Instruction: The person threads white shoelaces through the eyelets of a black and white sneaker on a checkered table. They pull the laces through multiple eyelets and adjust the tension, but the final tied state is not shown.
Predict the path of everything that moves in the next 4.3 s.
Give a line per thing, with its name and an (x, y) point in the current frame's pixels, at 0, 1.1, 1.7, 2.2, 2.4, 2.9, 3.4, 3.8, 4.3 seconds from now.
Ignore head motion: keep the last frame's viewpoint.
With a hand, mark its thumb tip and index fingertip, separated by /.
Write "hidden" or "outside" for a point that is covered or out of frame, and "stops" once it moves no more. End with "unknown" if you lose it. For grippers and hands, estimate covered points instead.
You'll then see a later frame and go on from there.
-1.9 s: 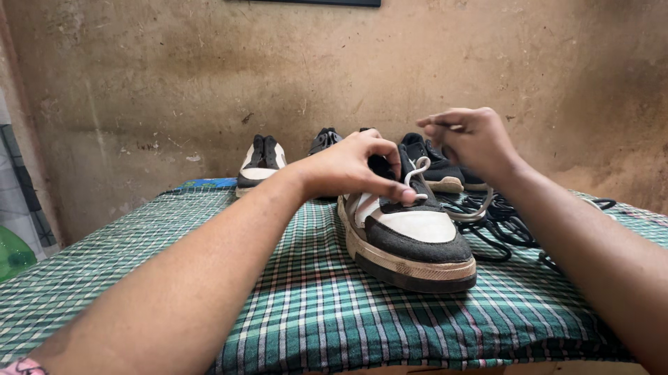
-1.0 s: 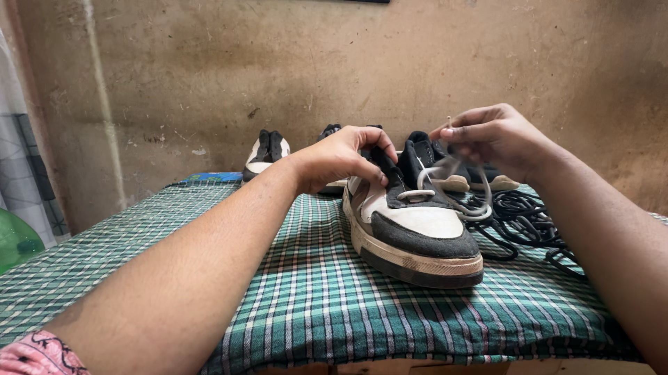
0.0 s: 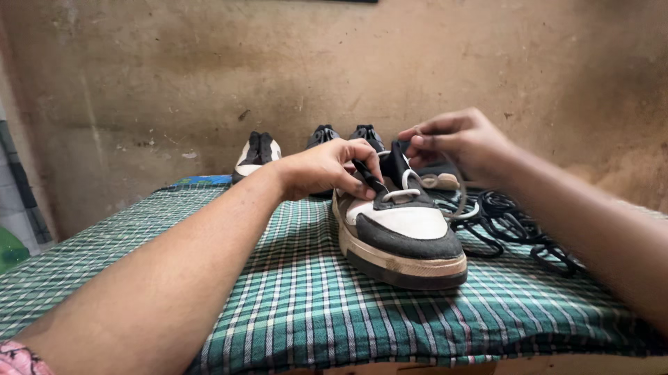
left hand: (373, 199)/(377, 185) (373, 194)/(382, 175) (373, 194)/(377, 175) (369, 196)/(381, 176) (371, 199)/(379, 175) (374, 194)/(385, 172) (358, 180)/(351, 179) (374, 188)/(365, 189) (380, 189)/(369, 187)
right hand: (415, 146)/(405, 143) (403, 176)/(393, 170) (396, 176)/(392, 175) (394, 180)/(393, 180) (395, 188)/(391, 186) (392, 188)/(390, 186) (397, 185)/(391, 185) (399, 188)/(392, 184) (396, 191)/(390, 187)

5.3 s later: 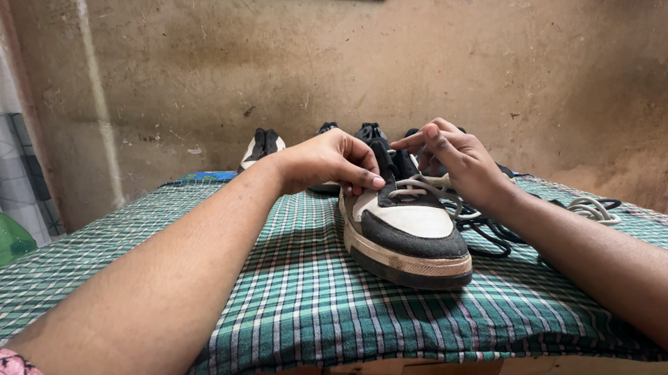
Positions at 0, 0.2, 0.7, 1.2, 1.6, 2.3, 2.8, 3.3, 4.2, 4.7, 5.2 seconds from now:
left hand: (382, 186)/(374, 186) (377, 183)/(366, 184) (379, 167)/(375, 178) (367, 180)/(366, 184) (382, 183)/(378, 188) (388, 179)/(378, 190) (374, 179)/(367, 192) (383, 185)/(368, 190) (373, 181)/(366, 186) (378, 186)/(372, 188) (377, 175)/(374, 181)
right hand: (429, 129)/(398, 148) (427, 132)/(397, 149) (429, 131)/(396, 148) (428, 134)/(397, 148) (426, 135)/(396, 148) (425, 136)/(396, 148) (425, 136)/(395, 148) (424, 137)/(395, 149) (427, 137)/(397, 149) (419, 144)/(397, 150) (414, 162)/(396, 151)

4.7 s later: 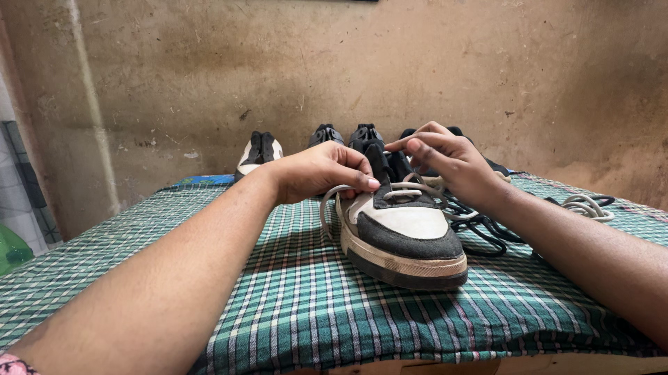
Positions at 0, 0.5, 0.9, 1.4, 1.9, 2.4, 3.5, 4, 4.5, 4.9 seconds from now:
left hand: (373, 188)/(368, 190) (372, 177)/(370, 183) (364, 185)/(364, 190) (375, 188)/(368, 194) (365, 182)/(364, 187) (365, 184)/(363, 186) (371, 176)/(368, 182) (359, 175)/(360, 183) (363, 178)/(363, 187) (363, 170)/(362, 181)
right hand: (412, 145)/(391, 151) (408, 163)/(391, 152) (414, 169)/(390, 151) (418, 170)/(391, 150) (421, 169)/(392, 151) (414, 169)/(390, 149) stops

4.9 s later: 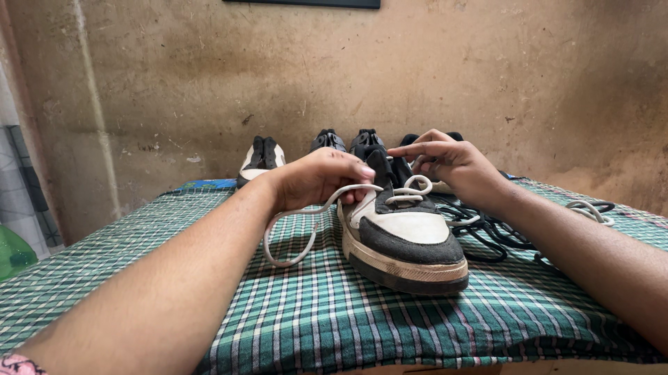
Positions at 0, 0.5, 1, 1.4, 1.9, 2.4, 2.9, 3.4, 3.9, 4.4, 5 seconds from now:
left hand: (365, 175)/(365, 186) (361, 176)/(360, 189) (371, 190)/(367, 194) (355, 176)/(356, 183) (363, 181)/(361, 188) (371, 187)/(370, 188) (360, 180)/(360, 187) (364, 177)/(363, 186) (373, 190)/(370, 191) (369, 190)/(364, 192) (379, 149)/(377, 153)
right hand: (415, 172)/(392, 154) (416, 173)/(392, 153) (415, 173)/(392, 154) (415, 174)/(391, 154) (414, 173)/(391, 154) (415, 174)/(392, 154) (415, 175)/(391, 154) (414, 177)/(391, 154) (415, 174)/(392, 154) (417, 165)/(397, 152) (399, 163)/(398, 154)

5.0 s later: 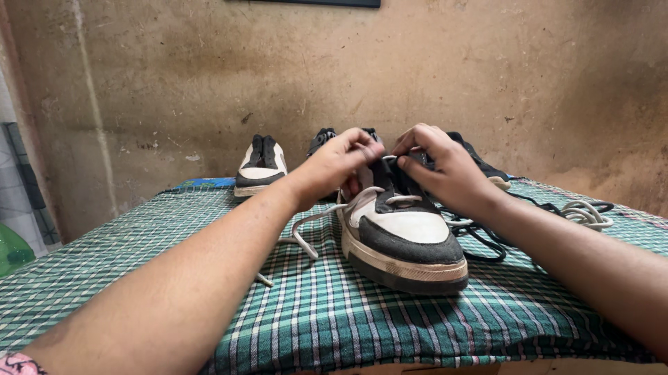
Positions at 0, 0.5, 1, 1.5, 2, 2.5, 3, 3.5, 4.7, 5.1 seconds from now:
white shoelace: (390, 199) (390, 199) (395, 201) (396, 199) (396, 192) (398, 191) (402, 191) (404, 190) (397, 185) (396, 184)
left hand: (381, 148)/(379, 152) (362, 158)/(362, 163) (373, 160)/(375, 164) (371, 200)/(382, 166) (366, 200)/(379, 165) (362, 201)/(379, 166) (363, 202)/(388, 157) (360, 203)/(386, 154) (411, 154)/(400, 154) (397, 156)/(392, 156)
right hand: (401, 162)/(399, 153) (398, 171)/(371, 159) (399, 198)/(389, 197) (396, 185)/(388, 177) (401, 166)/(408, 160) (406, 166)/(408, 160) (424, 181)/(437, 172) (452, 142)/(461, 147) (420, 146)/(419, 136) (416, 156)/(421, 137)

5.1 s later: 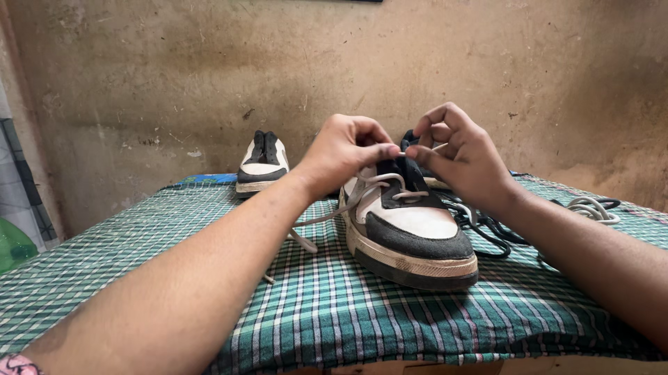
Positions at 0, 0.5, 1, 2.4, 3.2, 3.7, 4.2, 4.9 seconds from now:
white shoelace: (396, 181) (386, 183) (383, 184) (374, 193) (373, 194) stops
left hand: (396, 152)/(391, 153) (378, 153)/(364, 182) (378, 161)/(379, 156) (406, 156)/(396, 147) (399, 147)/(399, 147) (399, 150)/(399, 147) (405, 160)/(405, 159) (406, 173)/(403, 170)
right hand: (415, 152)/(420, 133) (416, 158)/(414, 151) (413, 155)/(411, 145) (417, 146)/(406, 139) (413, 153)/(412, 147) (416, 153)/(416, 133) (427, 181)/(397, 145) (435, 187)/(410, 166)

